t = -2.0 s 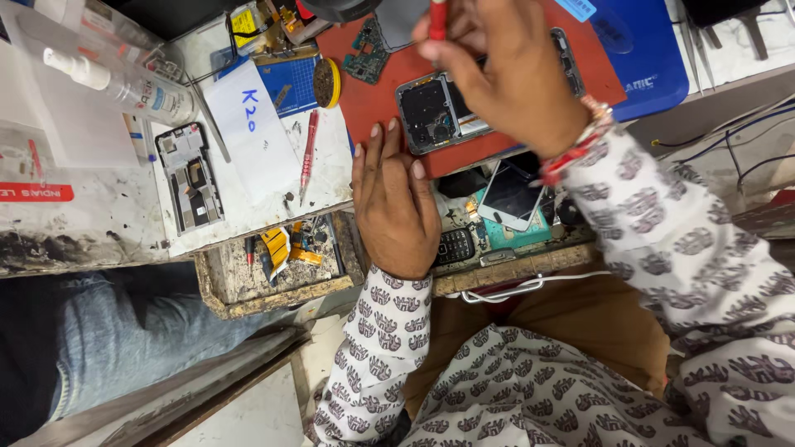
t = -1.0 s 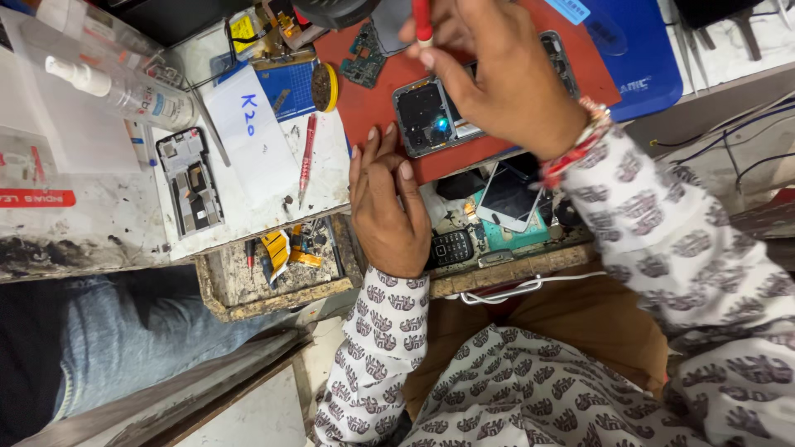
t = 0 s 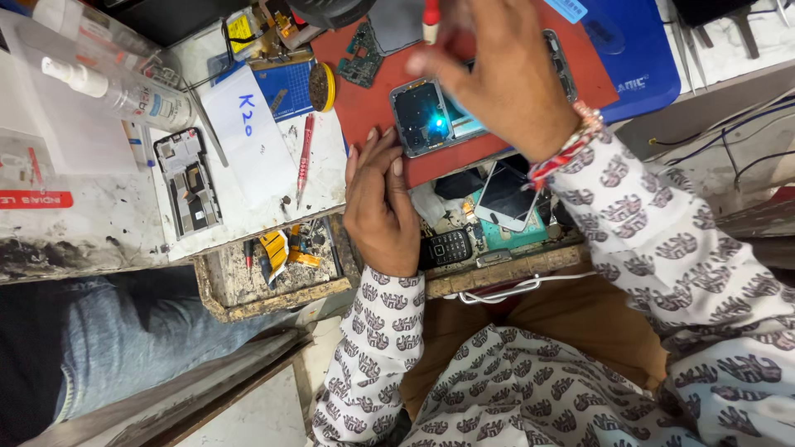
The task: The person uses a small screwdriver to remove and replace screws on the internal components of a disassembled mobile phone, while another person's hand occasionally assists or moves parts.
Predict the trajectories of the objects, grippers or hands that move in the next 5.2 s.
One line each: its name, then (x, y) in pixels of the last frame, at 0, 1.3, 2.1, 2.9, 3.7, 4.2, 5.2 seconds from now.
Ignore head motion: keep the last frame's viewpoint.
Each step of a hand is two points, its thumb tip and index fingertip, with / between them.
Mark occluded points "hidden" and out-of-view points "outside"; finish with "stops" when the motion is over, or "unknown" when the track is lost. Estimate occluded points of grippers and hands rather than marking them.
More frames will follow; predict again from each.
red and white screwdriver: (431, 17) (443, 50) (437, 48) (441, 41) (439, 43) (437, 22) (456, 6)
left hand: (393, 159)/(398, 150) (403, 157)/(394, 156) (410, 160)/(400, 156) (402, 159)/(397, 151) (401, 161)/(396, 154) (393, 152)/(387, 144) (403, 105)/(399, 94)
right hand: (427, 55)/(444, 1) (425, 83)/(451, 10) (434, 87)/(436, 4) (424, 92)/outside (428, 91)/outside (431, 61)/outside (437, 47)/outside

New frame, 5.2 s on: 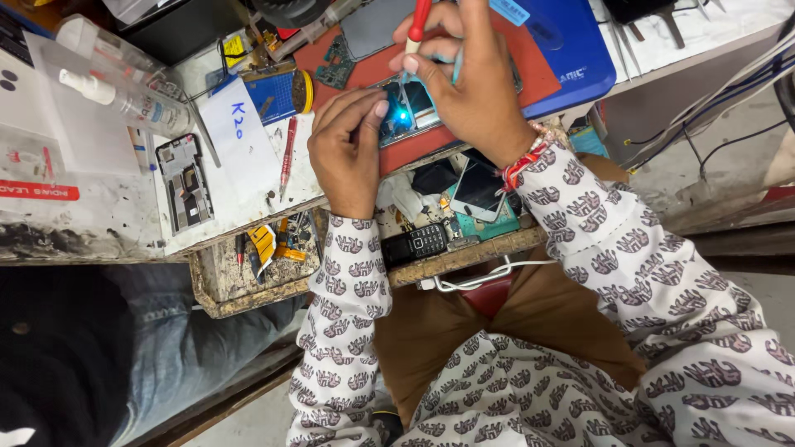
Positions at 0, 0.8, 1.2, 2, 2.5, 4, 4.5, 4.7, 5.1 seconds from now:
red and white screwdriver: (420, 20) (454, 38) (457, 28) (462, 24) (429, 40) (375, 70) (380, 62) (376, 61) (385, 70)
left hand: (382, 105)/(380, 96) (407, 79)/(399, 79) (403, 83)/(406, 63) (372, 231)/(379, 202) (304, 84)/(344, 55) (398, 150)/(380, 123) (410, 156)/(383, 120) (408, 154)/(381, 118) (402, 152)/(382, 118)
right hand: (408, 55)/outside (416, 49)/outside (420, 40)/outside (442, 35)/outside (408, 68)/outside (390, 102)/(363, 38) (387, 101)/(364, 33) (392, 101)/(360, 27) (389, 99)/(366, 37)

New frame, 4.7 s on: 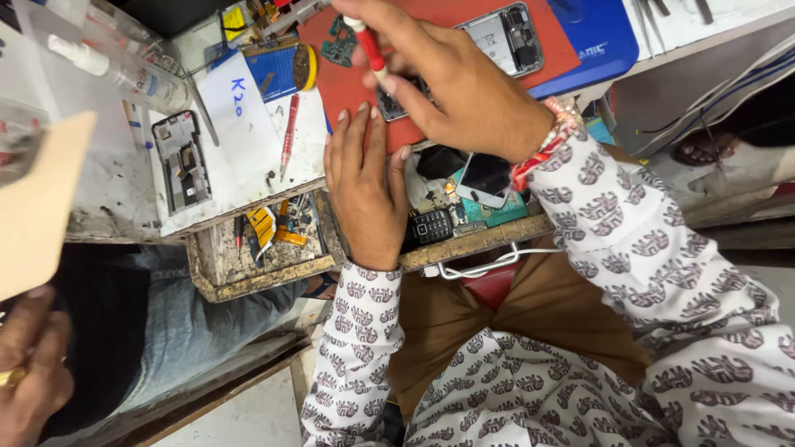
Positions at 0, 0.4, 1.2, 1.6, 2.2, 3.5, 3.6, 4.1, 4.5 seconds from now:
red and white screwdriver: (370, 52) (380, 63) (377, 52) (384, 48) (401, 59) (356, 76) (352, 76) (361, 57) (362, 55)
left hand: (405, 151)/(376, 112) (399, 149)/(377, 111) (406, 152)/(378, 111) (409, 154)/(380, 113) (397, 145)/(390, 131) (400, 151)/(381, 111) stops
right hand: (387, 96)/(352, 15) (384, 94)/(359, 27) (393, 90)/(357, 17) (384, 92)/(371, 6) (404, 96)/(419, 2) (376, 97)/(333, 41) (377, 96)/(337, 46) (370, 99)/(348, 27) (387, 97)/(343, 22)

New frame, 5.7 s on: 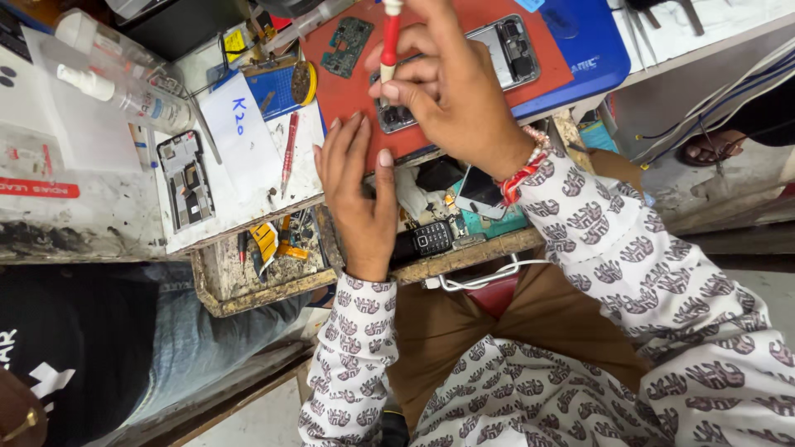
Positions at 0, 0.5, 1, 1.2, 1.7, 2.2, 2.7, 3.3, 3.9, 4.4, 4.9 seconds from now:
red and white screwdriver: (390, 42) (408, 80) (435, 46) (411, 48) (416, 48) (358, 63) (359, 64) (370, 59) (367, 53) (364, 39) (419, 11)
left hand: (387, 154)/(366, 119) (392, 153)/(372, 130) (390, 153)/(367, 128) (393, 156)/(369, 124) (402, 160)/(376, 125) (402, 161)/(376, 127) (403, 164)/(379, 127) (405, 166)/(380, 130) (364, 133)/(352, 80) (361, 122)/(348, 84) (364, 105)/(359, 101)
right hand: (390, 82)/outside (389, 101)/(418, 41) (408, 67)/(440, 0) (394, 70)/outside (399, 70)/outside (363, 83)/(326, 19) (380, 97)/(324, 23) (368, 88)/(338, 16) (358, 82)/outside (357, 82)/outside (380, 51)/outside

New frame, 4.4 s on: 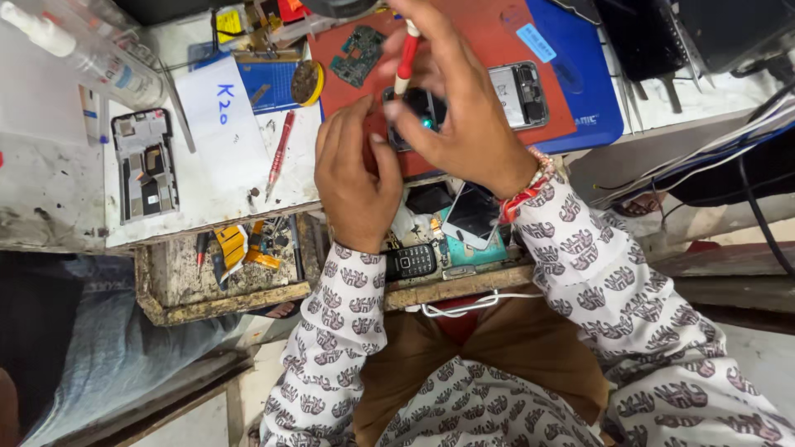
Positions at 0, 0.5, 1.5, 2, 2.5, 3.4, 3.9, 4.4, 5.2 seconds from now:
red and white screwdriver: (406, 57) (460, 41) (652, 183) (656, 179) (696, 154) outside outside outside outside
black smartphone: hidden hidden hidden (604, 111) (626, 98) outside outside outside outside
left hand: (374, 137)/(369, 97) (380, 121)/(376, 115) (570, 443)/(610, 443) (500, 201)/(508, 160) (523, 198)/(530, 154) (468, 254)/(479, 235) (460, 262)/(470, 241) (466, 262)/(475, 240) (461, 267)/(470, 240)
right hand: (385, 98)/outside (410, 70)/outside (673, 171)/(651, 153) (649, 195)/(630, 139) (584, 176)/(657, 116) (542, 14)/outside outside outside (608, 16)/outside

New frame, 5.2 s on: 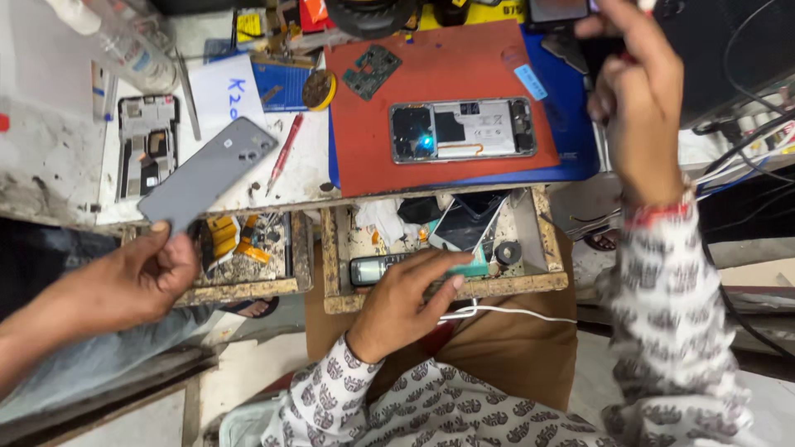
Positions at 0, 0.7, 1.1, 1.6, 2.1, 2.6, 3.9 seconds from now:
red and white screwdriver: (631, 50) (514, 201) (484, 188) (439, 109) (434, 105) (428, 105) (444, 90)
opened phone with exposed battery: (462, 130) (463, 142) (453, 154) (433, 163) stops
left hand: (459, 281)/(469, 255) (435, 182)/(378, 88) (436, 192)/(371, 99) (429, 190)/(354, 104) (429, 189)/(355, 107) (432, 191)/(354, 107) (441, 201)/(367, 113)
right hand: (614, 70)/(595, 8) (503, 213)/(515, 155) (476, 199)/(497, 127) (420, 119)/(456, 72) (414, 115)/(446, 72) (407, 120)/(440, 73) (432, 111)/(463, 61)

